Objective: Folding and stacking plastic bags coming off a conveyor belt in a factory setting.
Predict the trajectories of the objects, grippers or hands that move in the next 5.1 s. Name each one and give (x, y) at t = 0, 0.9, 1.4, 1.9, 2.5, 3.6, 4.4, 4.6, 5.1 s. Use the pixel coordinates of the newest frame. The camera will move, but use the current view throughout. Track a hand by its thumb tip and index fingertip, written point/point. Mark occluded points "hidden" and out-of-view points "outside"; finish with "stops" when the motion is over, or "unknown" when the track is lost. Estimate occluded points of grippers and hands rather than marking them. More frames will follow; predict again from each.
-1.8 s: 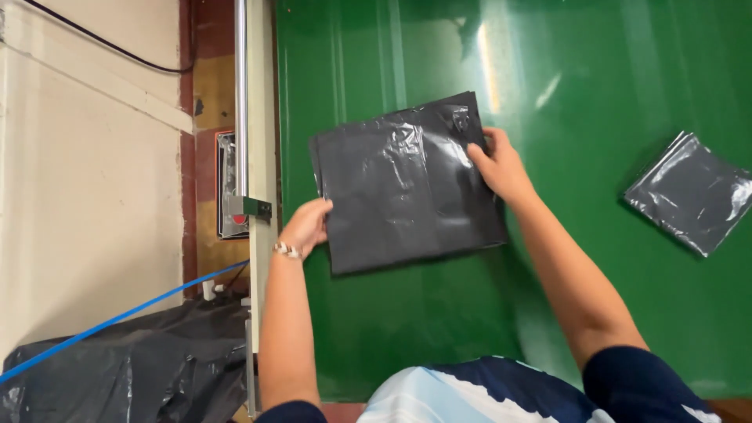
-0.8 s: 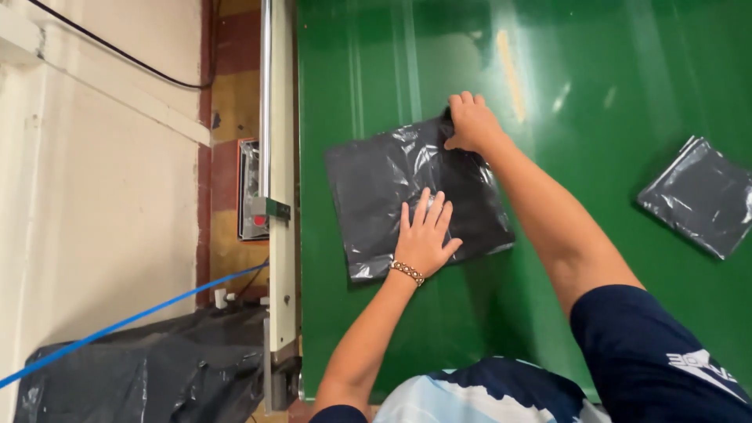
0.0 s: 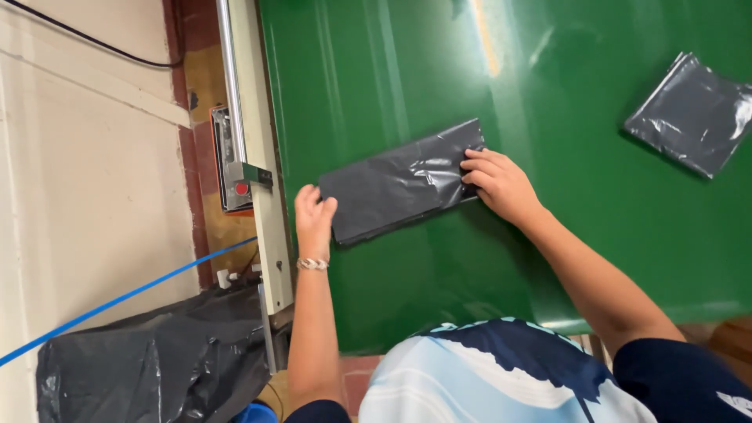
black plastic bag: (402, 182) (447, 181) (517, 181) (546, 143) (669, 197) outside outside outside hidden
black plastic bag: (691, 114) (691, 114) (691, 114) (675, 141) (652, 179) hidden hidden hidden hidden
black plastic bag: hidden hidden hidden hidden hidden (655, 248) (655, 248) (628, 247) (570, 205)
left hand: (334, 203)/(309, 190) (412, 162)/(406, 175) (496, 175)/(486, 167) (532, 125)/(508, 119) (631, 198)/(637, 189) outside (569, 357)/(587, 332) (526, 329)/(539, 298) (526, 316)/(518, 292)
right hand: (475, 184)/(466, 180) (466, 198)/(458, 201) (521, 193)/(538, 178) (576, 159)/(609, 133) (664, 226)/outside outside outside/(721, 409) (628, 350)/(651, 315) (615, 316)/(617, 273)

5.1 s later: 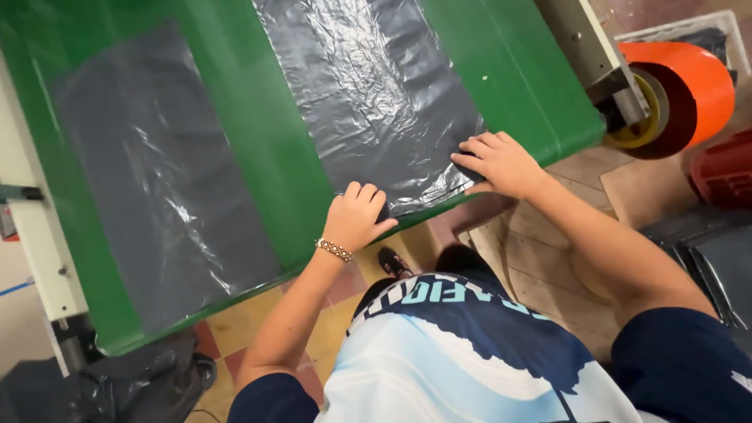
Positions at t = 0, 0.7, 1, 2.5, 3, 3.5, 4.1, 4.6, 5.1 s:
black plastic bag: (370, 94) (350, 23) (349, 16) (341, 15) (346, 29) (369, 41) (393, 51) (387, 56) (387, 56)
black plastic bag: (162, 179) (162, 179) (162, 179) (162, 179) (162, 179) (162, 179) (162, 179) (162, 179) (179, 181)
left hand: (395, 223)/(379, 201) (241, 40)/(308, 76) outside/(267, 19) (293, 43)/(269, 22) (341, 74)/(306, 37) (361, 102)/(362, 98) (364, 46)/(350, 58) (307, 250)/(257, 206) (166, 294)/(170, 294)
right hand: (462, 197)/(456, 159) (426, 34)/(426, 20) outside (386, 22)/(387, 4) (377, 14)/outside (364, 115)/(353, 97) (416, 60)/(414, 64) (336, 208)/(308, 178) (247, 287)/(226, 263)

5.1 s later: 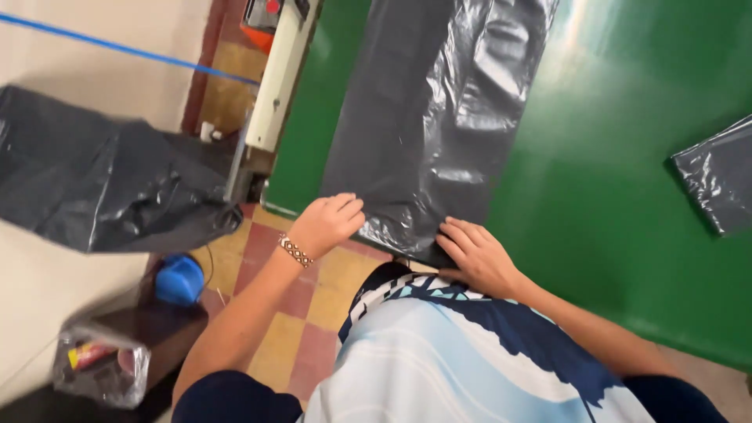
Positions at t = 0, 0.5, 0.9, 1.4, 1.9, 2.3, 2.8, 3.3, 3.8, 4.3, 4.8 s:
black plastic bag: (435, 118) (455, 57) (457, 47) (457, 27) (450, 67) (452, 84) (445, 95) (442, 97) (430, 114) (433, 114) (428, 120)
left hand: (357, 214)/(359, 216) outside (397, 11)/(382, 7) (368, 58)/(360, 54) (362, 107)/(352, 80) (445, 109)/(451, 78) (423, 95)/(414, 46) (382, 12)/(427, 44) (377, 77)/(366, 45) (428, 92)/(435, 61) (398, 133)/(398, 79)
right hand: (434, 271)/(436, 237) (524, 68)/(536, 63) outside (520, 91)/(540, 73) (499, 136)/(514, 111) (446, 116)/(451, 87) (503, 56)/outside (505, 55)/(513, 34) (487, 142)/(484, 141) (484, 142)/(485, 145) (452, 125)/(483, 83)

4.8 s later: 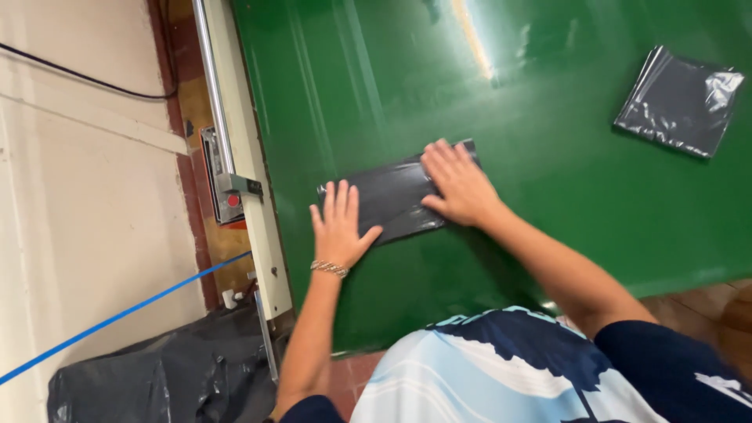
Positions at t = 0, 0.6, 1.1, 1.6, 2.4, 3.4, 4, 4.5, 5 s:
black plastic bag: (679, 102) (679, 102) (679, 102) (679, 102) hidden outside hidden hidden hidden
black plastic bag: (399, 196) (427, 218) (442, 197) (507, 191) (659, 97) outside outside outside outside
left hand: (382, 228)/(357, 189) (417, 255)/(413, 256) (413, 193)/(400, 195) (512, 192)/(508, 184) (666, 67)/(638, 67) outside outside outside outside
right hand: (420, 198)/(424, 154) (412, 277)/(396, 266) (464, 208)/(456, 212) (532, 203)/(530, 188) (716, 86)/(737, 60) outside outside outside outside

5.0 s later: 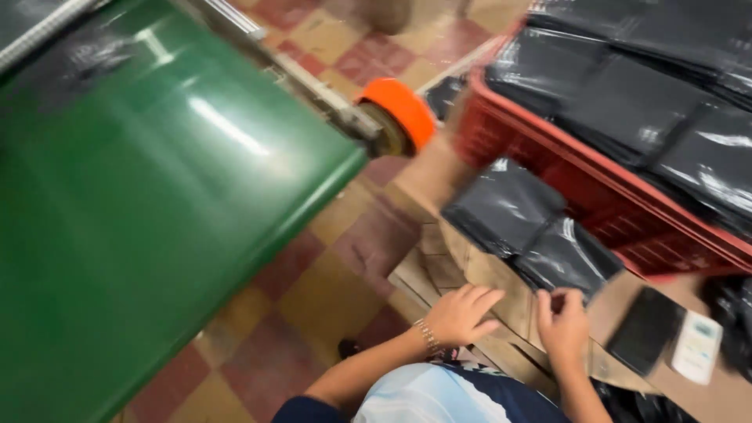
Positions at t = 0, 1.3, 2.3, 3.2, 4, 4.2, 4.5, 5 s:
black plastic bag: hidden (164, 197) (157, 150) (161, 169) (175, 172) (185, 191) (173, 189) (176, 186)
left hand: (496, 324)/(500, 293) (214, 315)/(191, 279) (56, 175)/(87, 183) (141, 230)/(124, 226) (169, 181)/(164, 166) (149, 200)/(148, 190) (105, 232)/(109, 223) (137, 233)/(127, 223)
right hand: (543, 294)/(551, 297) (278, 261)/(240, 222) (163, 97)/(166, 90) (224, 158)/(226, 136) (179, 123)/(179, 115) (202, 140)/(191, 137) (220, 149)/(199, 144) (210, 149)/(197, 136)

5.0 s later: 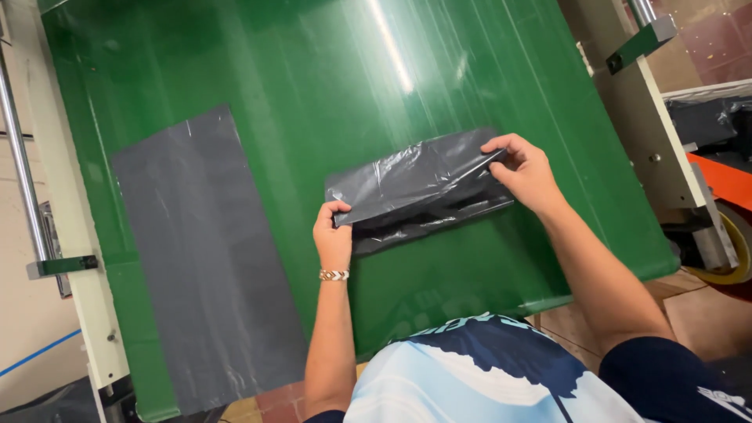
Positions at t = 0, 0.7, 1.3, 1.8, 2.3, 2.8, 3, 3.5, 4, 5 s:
black plastic bag: (419, 192) (425, 201) (425, 196) (444, 212) (450, 207) (440, 213) stops
black plastic bag: (206, 258) (206, 258) (206, 258) (206, 258) (206, 258) (206, 258) (214, 266) (195, 233) (242, 187) (218, 216)
left hand: (350, 221)/(349, 210) (429, 217)/(418, 186) (386, 249)/(381, 245) (396, 194)/(411, 219) (416, 207)/(396, 201) (300, 393)/(259, 361) (233, 405)/(207, 380) (131, 334)/(133, 327) (132, 173)/(125, 173) (108, 230)/(130, 222)
right hand: (490, 171)/(484, 149) (414, 211)/(410, 180) (423, 233)/(413, 200) (459, 253)/(448, 248) (494, 236)/(491, 224) (334, 385)/(293, 369) (303, 391)/(260, 377) (257, 321)/(252, 310) (213, 137)/(220, 127) (225, 230)/(210, 232)

